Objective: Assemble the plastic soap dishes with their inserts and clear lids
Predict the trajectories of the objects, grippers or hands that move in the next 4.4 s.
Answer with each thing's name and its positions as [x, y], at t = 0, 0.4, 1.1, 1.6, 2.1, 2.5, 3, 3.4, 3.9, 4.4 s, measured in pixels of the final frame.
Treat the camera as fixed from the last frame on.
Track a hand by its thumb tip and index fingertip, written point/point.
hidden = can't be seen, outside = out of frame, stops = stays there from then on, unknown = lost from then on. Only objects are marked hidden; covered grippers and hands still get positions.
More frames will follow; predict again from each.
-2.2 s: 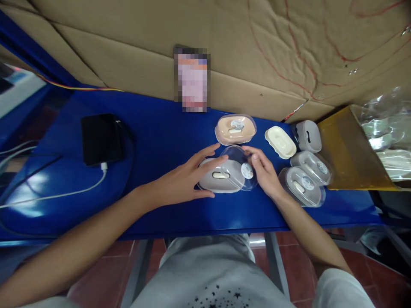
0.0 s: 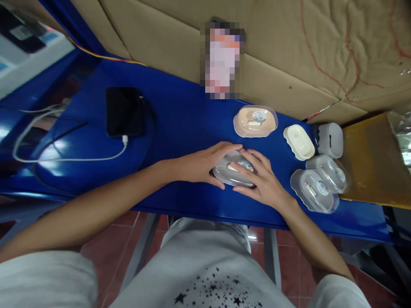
gray slotted soap dish insert: [234, 170] [233, 171] [241, 169] [263, 148] [279, 148] stops
clear lid with sticker: [234, 169] [234, 169] [243, 168] [266, 147] [281, 147] stops
cream soap dish base: [234, 170] [233, 171] [239, 170] [262, 149] [278, 149] stops
cream soap dish base: [299, 142] [299, 142] [301, 139] [286, 183] [245, 174] [237, 168] [234, 176] [236, 165] stops
gray slotted soap dish insert: [330, 140] [330, 140] [330, 140] [330, 140] [332, 136] [337, 123] [237, 161] [235, 164] stops
left hand: [224, 189]/[244, 146] [224, 186]/[243, 147] [227, 180]/[243, 164] [254, 163]/[268, 142] [227, 189]/[233, 182] [219, 179]/[237, 147] [219, 177]/[235, 141] [219, 180]/[237, 158] [224, 182]/[223, 175] [224, 181]/[218, 178]
right hand: [235, 187]/[230, 165] [235, 186]/[229, 165] [289, 154]/[295, 145] [288, 208]/[282, 197] [321, 146]/[319, 146] [334, 140]/[337, 137] [247, 180]/[241, 170] [242, 185]/[234, 175] [242, 187]/[242, 170] [243, 185]/[237, 173]

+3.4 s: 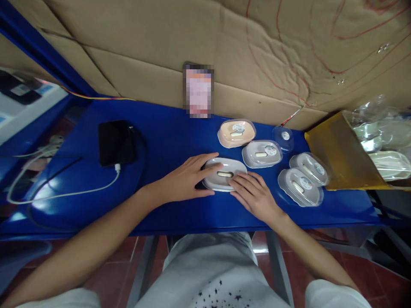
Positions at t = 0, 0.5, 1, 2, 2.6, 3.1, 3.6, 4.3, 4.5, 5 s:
clear lid with sticker: [283, 138] [283, 138] [283, 138] [283, 138] [287, 133] [224, 166] [222, 166] [220, 167] [220, 167] [228, 178]
left hand: [212, 192]/[224, 168] [216, 193]/[215, 187] [216, 191]/[210, 190] [211, 188]/[212, 184] [211, 188]/[218, 180] [207, 185]/[216, 156] [211, 185]/[211, 151] [211, 183]/[217, 163] [211, 182]/[215, 164] [218, 195]/[221, 170]
right hand: [234, 193]/[225, 184] [233, 194]/[231, 178] [235, 193]/[227, 182] [249, 180]/[246, 167] [280, 140]/[292, 134] [238, 187]/[235, 168] [235, 183]/[229, 163] [230, 186]/[221, 173] [225, 191]/[218, 172] [260, 166]/[259, 148]

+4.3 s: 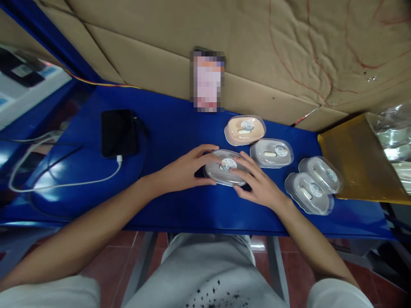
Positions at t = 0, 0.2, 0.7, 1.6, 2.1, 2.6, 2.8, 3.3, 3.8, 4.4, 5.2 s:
gray slotted soap dish insert: [271, 154] [271, 154] [270, 158] [283, 167] [341, 160] [379, 167] stops
clear lid with sticker: [272, 152] [272, 152] [269, 155] [290, 147] hidden hidden hidden hidden hidden hidden hidden
cream soap dish base: [270, 155] [270, 155] [270, 161] [278, 179] [309, 177] stops
cream soap dish base: [225, 169] [225, 169] [226, 175] [236, 180] [250, 206] [253, 205] [253, 200] [256, 193] [243, 179] [249, 168] [259, 183]
gray slotted soap dish insert: [226, 169] [226, 170] [235, 184] [252, 189] [270, 184] [272, 181] [272, 181] [272, 181] [272, 181] [281, 185] [300, 216]
clear lid with sticker: [227, 167] [226, 167] [234, 179] [237, 158] stops
peach slotted soap dish insert: [245, 131] [245, 131] [245, 131] [245, 131] [245, 131] [245, 131] [246, 136] [265, 126] [353, 156] stops
clear lid with sticker: [245, 128] [245, 128] [245, 128] [245, 128] [245, 128] [273, 124] [275, 124] [284, 124] [301, 123] stops
clear lid with sticker: [312, 192] [312, 192] [312, 192] [312, 192] [312, 192] [312, 192] [312, 192] [312, 192] [312, 192] [298, 188] [278, 156]
cream soap dish base: [307, 194] [307, 194] [307, 194] [307, 194] [307, 194] [307, 194] [307, 194] [307, 194] [307, 194] [294, 192] [293, 188]
left hand: [214, 182]/[223, 162] [214, 181]/[220, 162] [222, 195]/[227, 169] [237, 195]/[236, 186] [257, 187]/[256, 181] [256, 215]/[259, 198] [254, 196]/[252, 187] [248, 197]/[255, 171] [242, 180]/[247, 158] [252, 201]/[271, 186] [243, 181]/[245, 159]
right hand: [234, 186]/[226, 172] [229, 191]/[223, 171] [268, 168]/[268, 148] [267, 166]/[262, 155] [283, 146]/[272, 128] [272, 124]/[263, 123] [251, 136]/[244, 132] [258, 133]/[252, 122] [318, 171]/[317, 154] [301, 202]/[313, 187] [295, 200]/[296, 187]

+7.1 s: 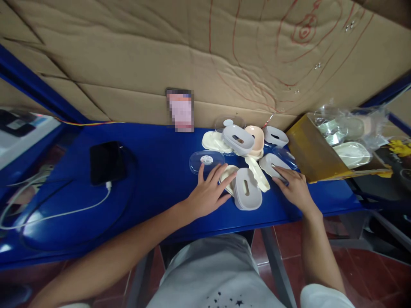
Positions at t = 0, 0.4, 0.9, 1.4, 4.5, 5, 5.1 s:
cream soap dish base: [228, 179] [228, 179] [228, 179] [251, 193] [271, 184] stops
gray slotted soap dish insert: [247, 188] [247, 188] [241, 193] [261, 181] [261, 170] stops
clear lid with sticker: [207, 162] [207, 162] [206, 161] [227, 179] [224, 167] stops
gray slotted soap dish insert: [275, 167] [280, 152] [284, 138] stops
cream soap dish base: [274, 172] [285, 165] stops
left hand: [228, 192]/[236, 174] [228, 193]/[237, 176] [218, 180]/[218, 160] [225, 188]/[232, 174] unknown
right hand: [274, 177]/[272, 167] [278, 163]/[277, 154] [238, 215]/[236, 192] [252, 199]/[247, 184] [222, 176]/[218, 164] stops

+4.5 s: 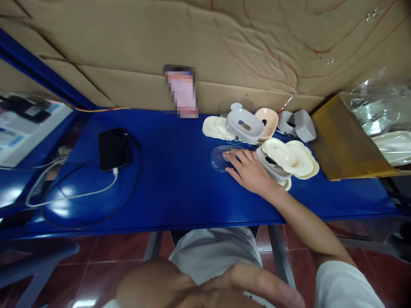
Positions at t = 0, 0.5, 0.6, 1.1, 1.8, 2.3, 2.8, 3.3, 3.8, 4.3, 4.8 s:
cream soap dish base: [284, 183] [284, 183] [284, 183] [284, 183] [284, 183] [256, 173] [241, 179] [225, 180] [216, 172] stops
clear lid with sticker: [227, 158] [227, 156] [226, 160] [218, 165] [191, 148] [186, 146] [186, 146] [186, 146] [186, 146] [188, 145] [213, 166]
gray slotted soap dish insert: [245, 125] [245, 125] [245, 125] [245, 125] [218, 165] [225, 165] [217, 157] [228, 168] [218, 171] [214, 174] [215, 173]
right hand: [226, 168]/[223, 154] [226, 168]/[223, 154] [226, 168]/[223, 154] [227, 172]/[219, 155] [222, 184]/[217, 174] [254, 181]/[250, 176] [244, 197]/[233, 184] [243, 187]/[242, 167] [237, 187]/[226, 176] [229, 171]/[220, 161] [229, 181]/[221, 156]

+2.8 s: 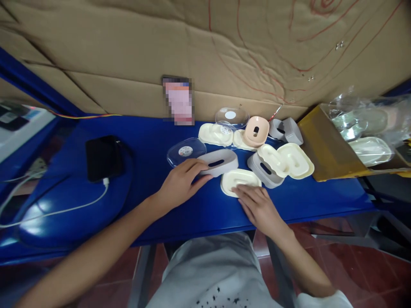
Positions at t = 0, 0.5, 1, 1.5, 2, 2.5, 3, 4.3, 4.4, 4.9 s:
cream soap dish base: [241, 183] [225, 185] [216, 178] [212, 181] [214, 179] [215, 178] [213, 176] [212, 172] [204, 171] [159, 157]
gray slotted soap dish insert: [265, 169] [265, 169] [265, 169] [265, 169] [265, 169] [265, 169] [265, 169] [265, 169] [246, 159] [214, 174]
clear lid with sticker: [186, 152] [186, 152] [186, 152] [186, 152] [213, 172] [215, 175] [213, 174] [212, 170] [204, 169] [157, 154]
gray slotted soap dish insert: [216, 163] [226, 173] [217, 176] [213, 180] [215, 179] [215, 178] [213, 175] [212, 171] [204, 170] [158, 156]
left hand: [211, 176]/[209, 172] [218, 194]/[217, 187] [208, 194]/[211, 183] [191, 161]/[186, 139] [213, 191]/[216, 167] [217, 197]/[222, 165] [215, 192]/[220, 163] [212, 187]/[211, 157] [200, 184]/[200, 156] [213, 195]/[225, 177]
right hand: [242, 202]/[231, 189] [241, 191]/[240, 171] [236, 192]/[225, 181] [227, 176]/[218, 166] [228, 186]/[219, 162] [227, 194]/[220, 164] [224, 193]/[223, 163] [226, 187]/[215, 164] [230, 186]/[222, 160] [233, 191]/[226, 178]

